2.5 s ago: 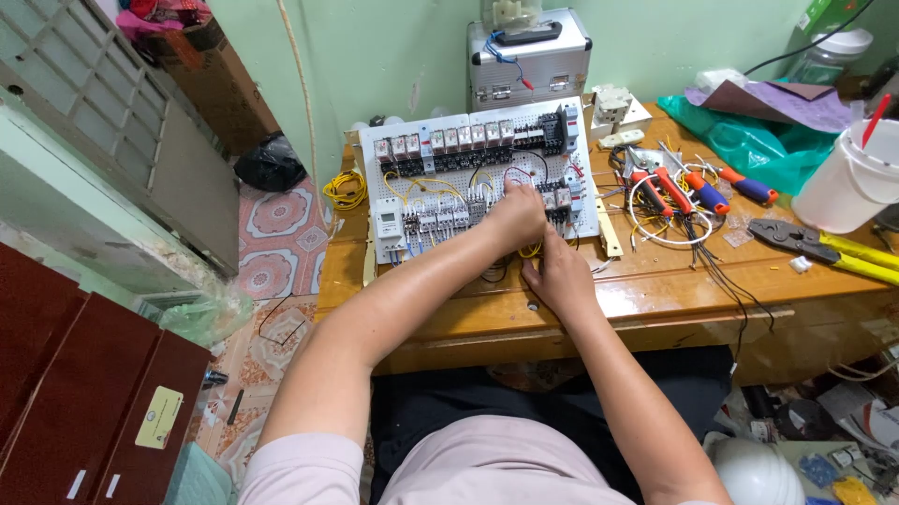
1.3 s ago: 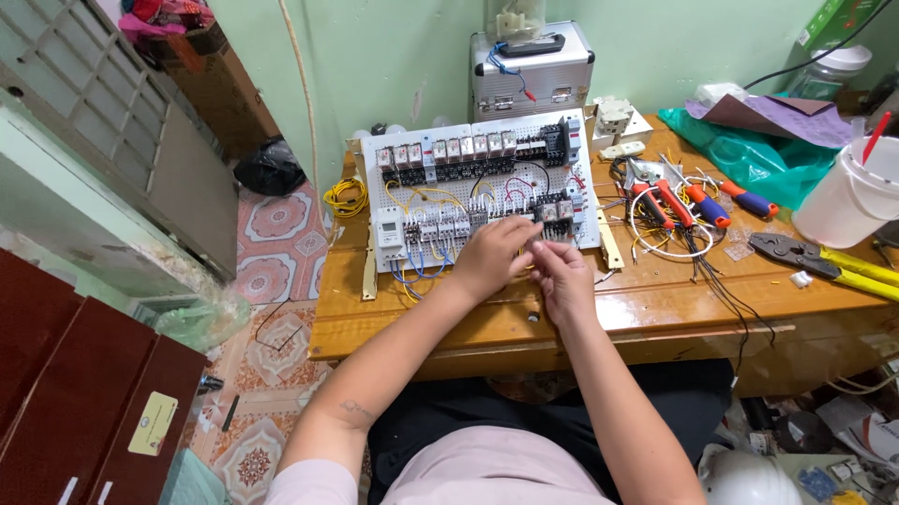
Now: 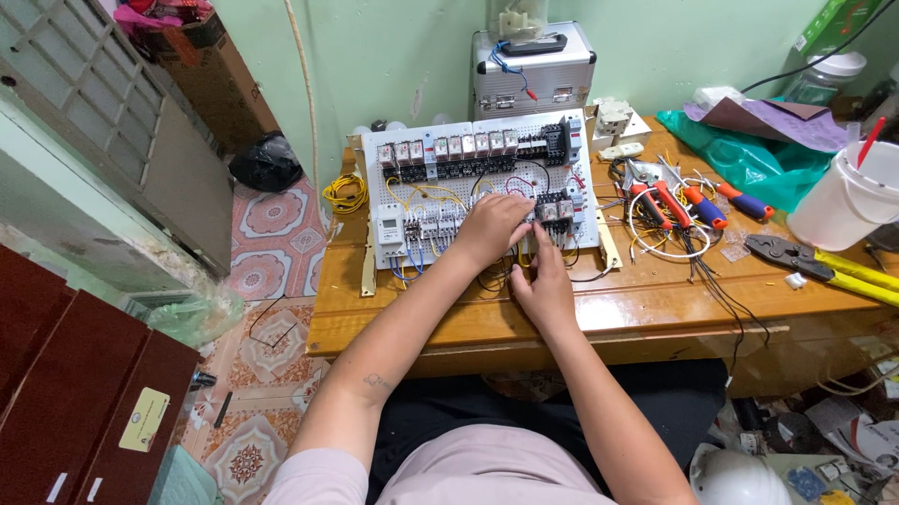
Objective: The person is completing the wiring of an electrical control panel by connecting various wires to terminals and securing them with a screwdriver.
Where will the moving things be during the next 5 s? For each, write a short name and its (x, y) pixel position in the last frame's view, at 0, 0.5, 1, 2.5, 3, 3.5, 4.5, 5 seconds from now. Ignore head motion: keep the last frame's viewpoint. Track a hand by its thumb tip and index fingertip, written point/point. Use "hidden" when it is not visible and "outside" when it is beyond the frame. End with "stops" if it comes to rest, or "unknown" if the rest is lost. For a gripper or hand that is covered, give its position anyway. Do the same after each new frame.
white control panel with relays: (479, 188) (479, 188) (479, 188) (479, 188) (479, 188) (479, 188) (484, 197) (487, 206)
left hand: (529, 226)/(533, 207) (527, 232)/(535, 211) (519, 224)/(530, 209) (529, 192)/(528, 190) (450, 299)/(457, 294) (375, 265)/(362, 251) (382, 294)/(380, 288) (383, 305)/(371, 298)
right hand: (517, 269)/(537, 223) (523, 267)/(528, 234) (521, 267)/(524, 227) (539, 220)/(544, 209) (530, 224)/(530, 197) (531, 227)/(527, 208) (609, 266)/(615, 270) (614, 281)/(622, 284)

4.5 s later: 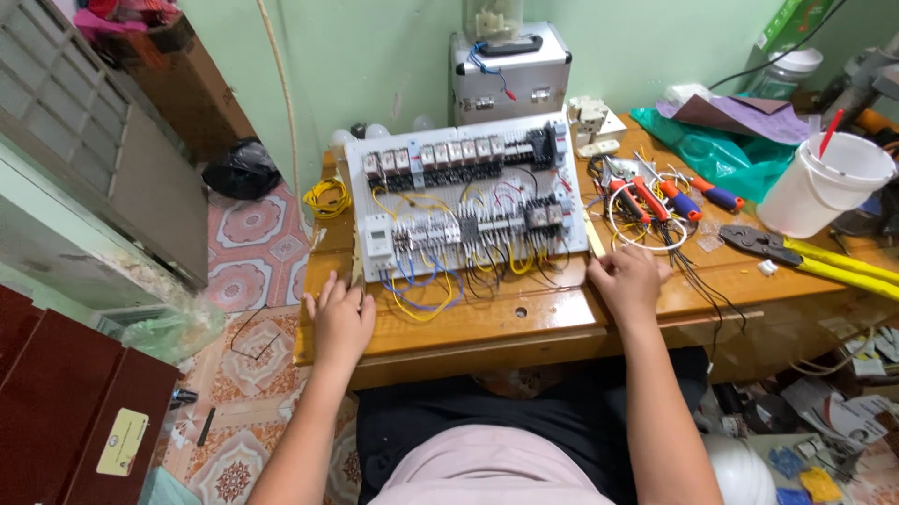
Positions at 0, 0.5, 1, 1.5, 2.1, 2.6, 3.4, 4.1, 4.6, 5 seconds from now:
white control panel with relays: (466, 196) (470, 205) (463, 215) (470, 223) (462, 225) (412, 258) (417, 297) (486, 275) (524, 266) (520, 280)
left hand: (367, 298)/(364, 292) (368, 309)/(356, 303) (369, 323)/(361, 319) (294, 184)/(299, 175) (344, 187)/(343, 193) (284, 246)/(280, 254) (298, 380)/(325, 367) (451, 414)/(436, 354) (498, 440)/(534, 361) (420, 270)/(428, 271)
right hand: (592, 261)/(597, 265) (597, 275)/(604, 278) (593, 274)/(602, 258) (596, 270)/(610, 255) (601, 257)/(601, 258) (559, 235)/(561, 234) (545, 287)/(544, 284) (578, 404)/(563, 417) (605, 388)/(595, 370) (583, 392)/(596, 399)

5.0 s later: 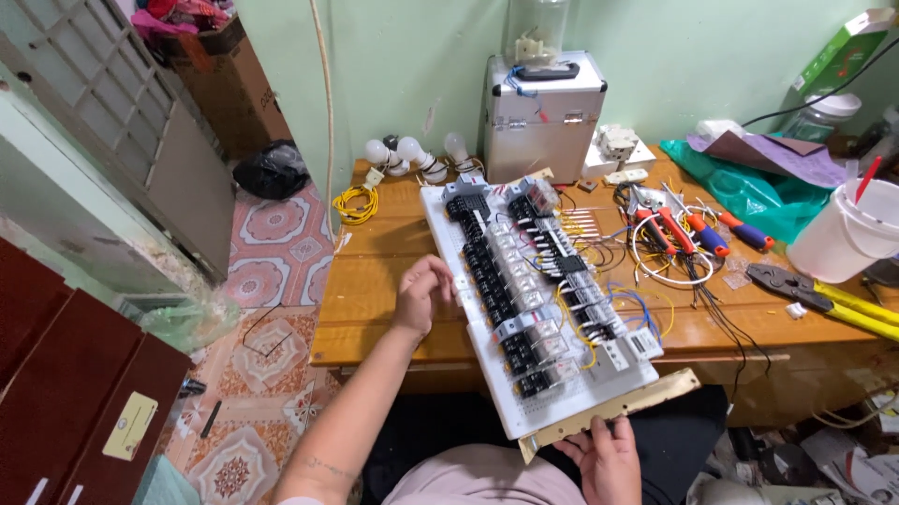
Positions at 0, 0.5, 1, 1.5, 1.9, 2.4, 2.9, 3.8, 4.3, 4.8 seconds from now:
white control panel with relays: (537, 297) (553, 275) (550, 264) (525, 292) (502, 298) (512, 270) (507, 246) (523, 232) (526, 237) (513, 239)
left hand: (440, 278)/(448, 280) (430, 168)/(454, 168) (403, 171)/(423, 195) (276, 247)/(310, 243) (304, 328)/(319, 314) (339, 297)/(350, 288) (344, 264)/(356, 252) (377, 260)/(393, 255) (376, 263)/(392, 259) (338, 281)/(372, 254)
right hand: (594, 417)/(606, 425) (622, 409)/(615, 407) (663, 384)/(651, 364) (714, 398)/(707, 380) (676, 333)/(666, 327) (655, 286)/(645, 283) (631, 273)/(624, 270) (694, 256)/(687, 262) (698, 264)/(690, 270) (714, 295)/(689, 287)

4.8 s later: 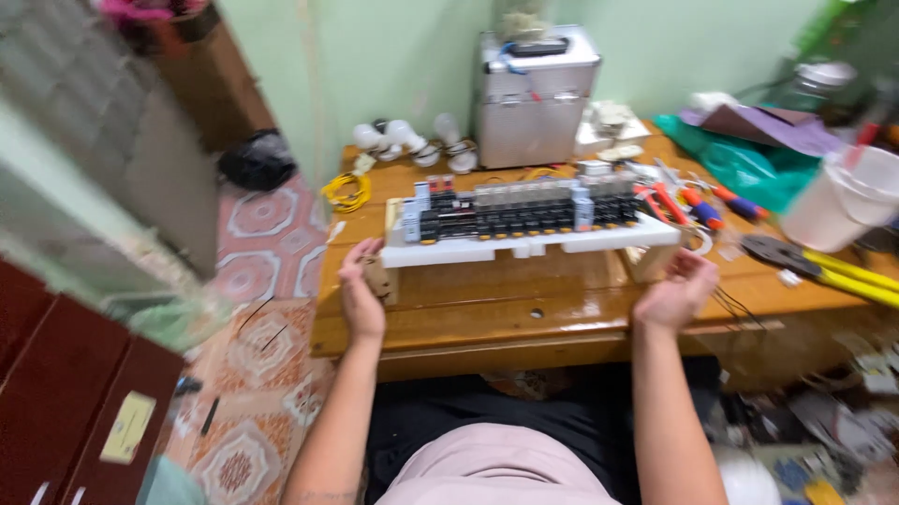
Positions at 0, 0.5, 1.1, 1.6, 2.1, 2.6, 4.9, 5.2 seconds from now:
orange and blue screwdriver: (700, 206) (700, 206) (692, 188) (701, 173) (772, 276) (565, 363) (500, 276) (500, 276)
left hand: (337, 269)/(369, 240) (343, 270)/(364, 265) (347, 260)/(334, 256) unknown
right hand: (714, 265)/(689, 259) (698, 253)/(702, 251) (692, 196)/(700, 191) (705, 176)/(703, 191) (777, 289)/(767, 286) (577, 370)/(565, 346) unknown

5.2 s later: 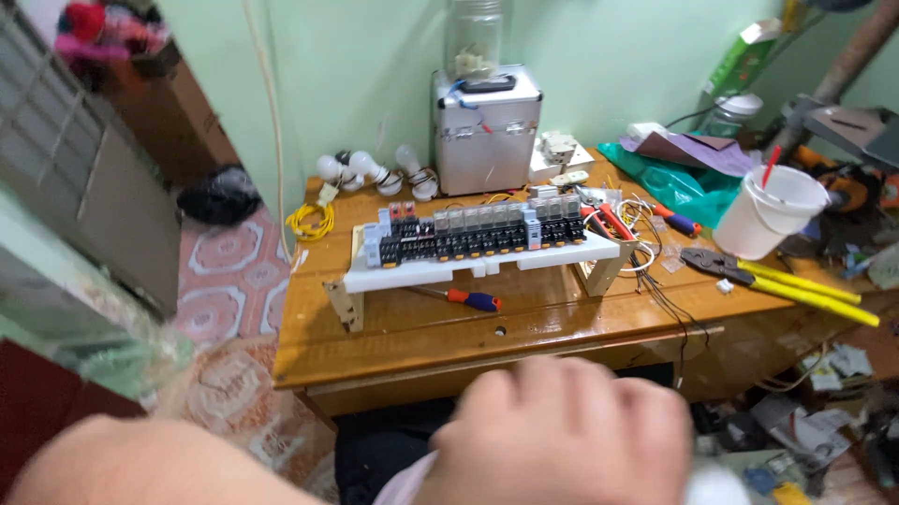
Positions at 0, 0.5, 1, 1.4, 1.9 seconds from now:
left hand: (609, 401)/(608, 415) (665, 376)/(633, 387) (547, 423)/(475, 408) (490, 470)/(486, 394) (476, 446)/(474, 434)

